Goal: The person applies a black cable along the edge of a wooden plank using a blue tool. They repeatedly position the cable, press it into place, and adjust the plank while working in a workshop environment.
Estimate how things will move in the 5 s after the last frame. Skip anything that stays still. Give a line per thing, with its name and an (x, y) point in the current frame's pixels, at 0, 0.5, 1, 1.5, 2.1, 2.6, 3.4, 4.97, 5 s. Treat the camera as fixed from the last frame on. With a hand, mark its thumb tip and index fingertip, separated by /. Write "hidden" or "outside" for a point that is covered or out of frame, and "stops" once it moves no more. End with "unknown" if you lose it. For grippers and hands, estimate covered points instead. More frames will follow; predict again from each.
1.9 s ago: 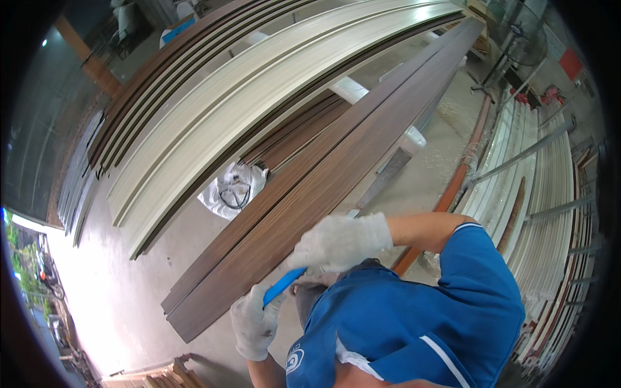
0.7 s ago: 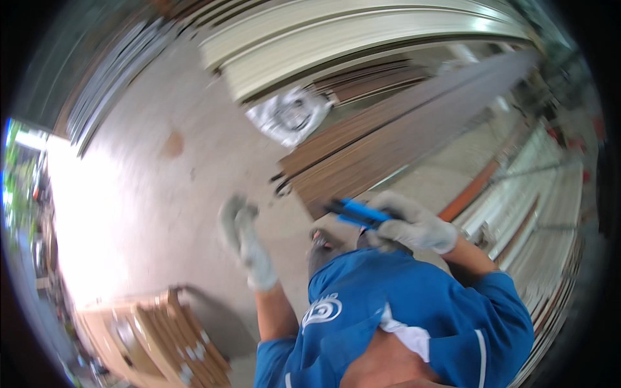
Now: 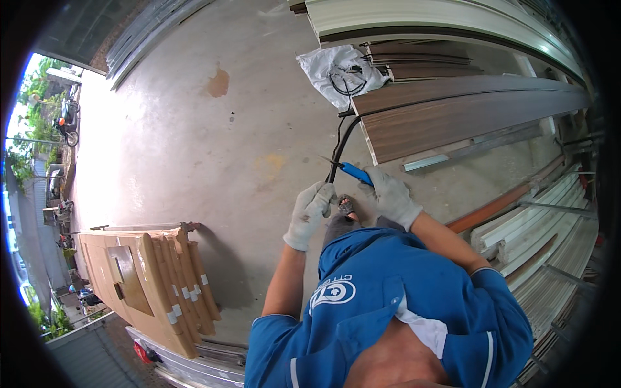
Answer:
blue utility knife: (355, 173) (439, 190) (488, 203) (550, 195) (591, 138) (574, 88) (557, 86) (577, 91) (577, 91)
black rubber cable strip: (336, 155) (261, 158) (515, 29) (577, 137) (568, 113) (562, 85) (560, 84) (578, 91) (579, 89)
left hand: (330, 185)/(335, 199) (190, 146)/(205, 148) unknown
right hand: (360, 187)/(365, 176) (441, 200)/(446, 203) (485, 212)/(484, 210) (549, 209)/(551, 201) (593, 139)/(588, 132) (577, 92)/(573, 86) (559, 88)/(555, 82) (579, 93)/(577, 89) (578, 93)/(577, 89)

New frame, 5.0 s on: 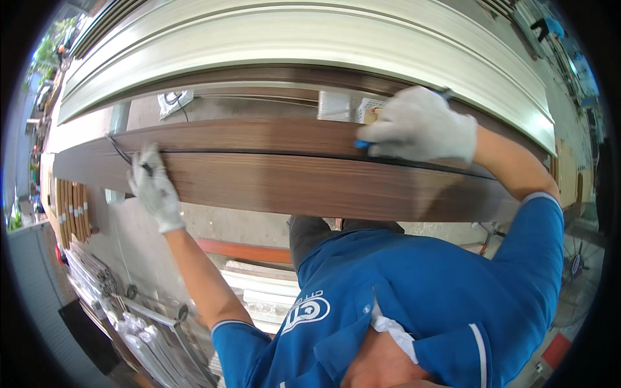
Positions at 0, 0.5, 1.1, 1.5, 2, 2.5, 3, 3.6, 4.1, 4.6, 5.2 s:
blue utility knife: (364, 145) (379, 186) (367, 125) (351, 137) (432, 150) (368, 143) (452, 157) (355, 201) (403, 140) (413, 151) (502, 172)
black rubber cable strip: (119, 150) (215, 126) (217, 147) (209, 143) (206, 141) (216, 143) (217, 142) (216, 142) (302, 152) (309, 150) (332, 146)
left hand: (158, 156)/(159, 145) (296, 155)/(291, 145) (284, 146)/(275, 138) (289, 146)/(276, 136) (291, 145)/(280, 138) (289, 146)/(278, 139) (286, 146)/(276, 138) (287, 148)/(277, 138) (387, 162)/(377, 148) (385, 159)/(372, 151) (390, 159)/(377, 151)
right hand: (371, 155)/(369, 139) (390, 186)/(400, 172) (372, 138)/(361, 120) (366, 143)/(362, 129) (439, 157)/(436, 141) (381, 151)/(375, 134) (458, 162)/(454, 147) (371, 194)/(362, 175) (411, 149)/(403, 133) (424, 156)/(421, 142) (504, 178)/(504, 164)

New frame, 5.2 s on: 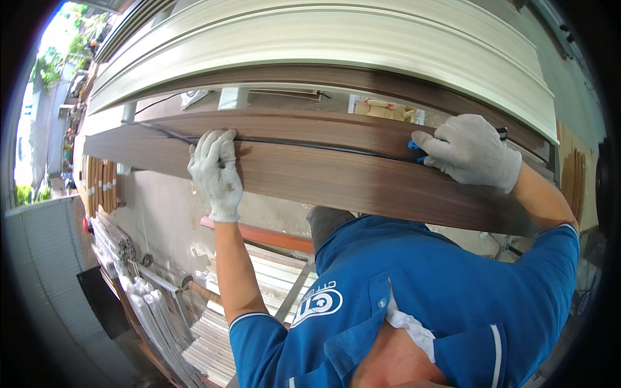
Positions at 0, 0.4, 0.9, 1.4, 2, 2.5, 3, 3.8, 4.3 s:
blue utility knife: (417, 151) (354, 141) (260, 130) (335, 138) (254, 130) (246, 130) (253, 128) (272, 130) (319, 133)
left hand: (230, 138)/(231, 133) (232, 138)/(233, 134) (231, 138)/(232, 134) (236, 140)/(235, 132) (243, 140)/(242, 135) (240, 139)/(237, 134) stops
right hand: (425, 161)/(418, 139) (366, 153)/(361, 140) (270, 135)/(272, 121) (346, 146)/(339, 130) (267, 138)/(265, 123) (257, 135)/(259, 123) (263, 136)/(263, 120) (284, 132)/(282, 119) (336, 134)/(331, 123)

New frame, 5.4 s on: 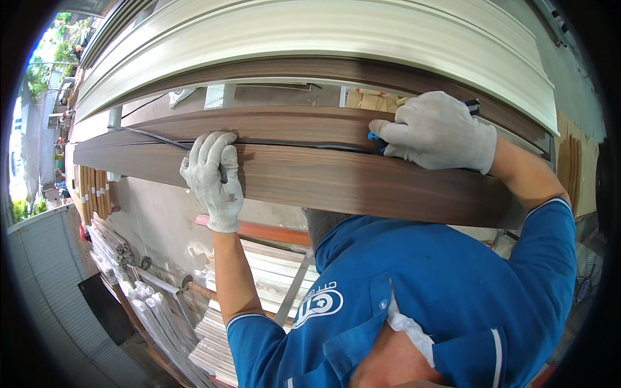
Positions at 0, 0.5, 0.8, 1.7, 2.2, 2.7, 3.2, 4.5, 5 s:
blue utility knife: (376, 140) (299, 135) (369, 140) (261, 133) (390, 141) (369, 136) (244, 127) (405, 167) (408, 159)
black rubber cable strip: (158, 137) (161, 137) (161, 139) (158, 137) (160, 135) (160, 134) (163, 128) (121, 126) (191, 123)
left hand: (234, 144)/(232, 136) (233, 144)/(233, 138) (233, 144)/(233, 138) (214, 142)/(216, 135) (224, 143)/(225, 135) (226, 142)/(229, 136) (216, 138)/(217, 132) (141, 129)/(144, 123) (298, 147)/(302, 138)
right hand: (396, 154)/(384, 131) (318, 139)/(326, 123) (380, 151)/(377, 131) (273, 137)/(280, 123) (396, 153)/(399, 136) (379, 148)/(377, 129) (255, 132)/(260, 119) (396, 166)/(406, 157) (405, 161)/(401, 147)

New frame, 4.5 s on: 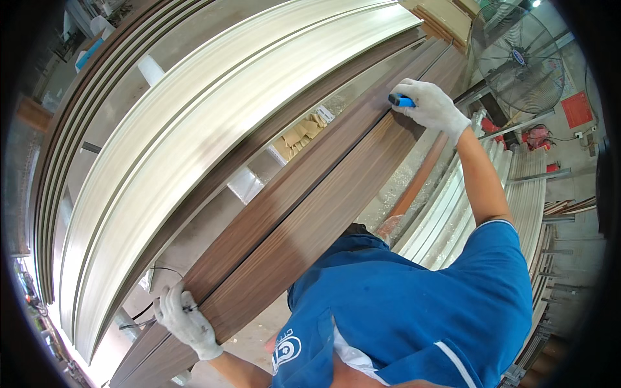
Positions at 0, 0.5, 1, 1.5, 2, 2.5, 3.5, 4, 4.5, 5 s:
blue utility knife: (402, 101) (397, 99) (387, 121) (404, 137) (402, 110) (405, 132) (322, 174) (184, 234) (230, 187) (393, 96)
black rubber cable strip: (144, 323) (225, 239) (235, 226) (253, 230) (253, 220) (246, 232) (194, 254) (126, 314) stops
dark brown grooved plank: (286, 228) (286, 228) (286, 228) (286, 228) (286, 228) (286, 228) (286, 228) (286, 228) (197, 295) (207, 287)
left hand: (184, 289)/(180, 283) (357, 141)/(351, 136) (394, 152)/(361, 123) (392, 168)/(369, 123) (399, 169)/(368, 122) (394, 170)/(366, 124) (296, 194)/(280, 185) (159, 298)/(146, 291) (167, 368)/(166, 372) (163, 370)/(163, 361)
right hand: (399, 105)/(396, 97) (397, 101)/(388, 97) (397, 128)/(378, 113) (410, 144)/(385, 117) (414, 126)/(382, 102) (414, 143)/(386, 113) (302, 194)/(289, 188) (187, 242)/(171, 233) (229, 199)/(222, 183) (381, 101)/(382, 87)

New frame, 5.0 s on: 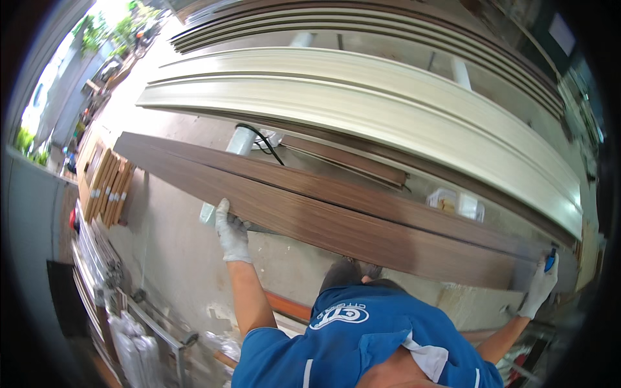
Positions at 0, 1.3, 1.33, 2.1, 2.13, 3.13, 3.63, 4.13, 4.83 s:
blue utility knife: (550, 260) (484, 302) (484, 302) (485, 287) (486, 285) (507, 257) (515, 245) (519, 269) (422, 92)
dark brown grooved plank: (340, 215) (337, 223) (342, 224) (366, 221) (369, 219) (425, 216) (313, 183) (313, 177) (340, 167)
left hand: (223, 198)/(227, 195) (197, 196)/(214, 192) (198, 195)/(215, 192) (220, 172)/(228, 170) (221, 169)/(229, 167) (235, 151)/(237, 149) (242, 173)/(256, 162) (239, 161)/(260, 155) (317, 82)/(311, 76)
right hand: (545, 256)/(550, 250) (523, 283)/(509, 294) (523, 284)/(508, 295) (521, 271)/(516, 267) (521, 269)/(516, 265) (536, 247)/(531, 243) (541, 224)/(534, 220) (547, 222)/(546, 230) (416, 94)/(415, 87)

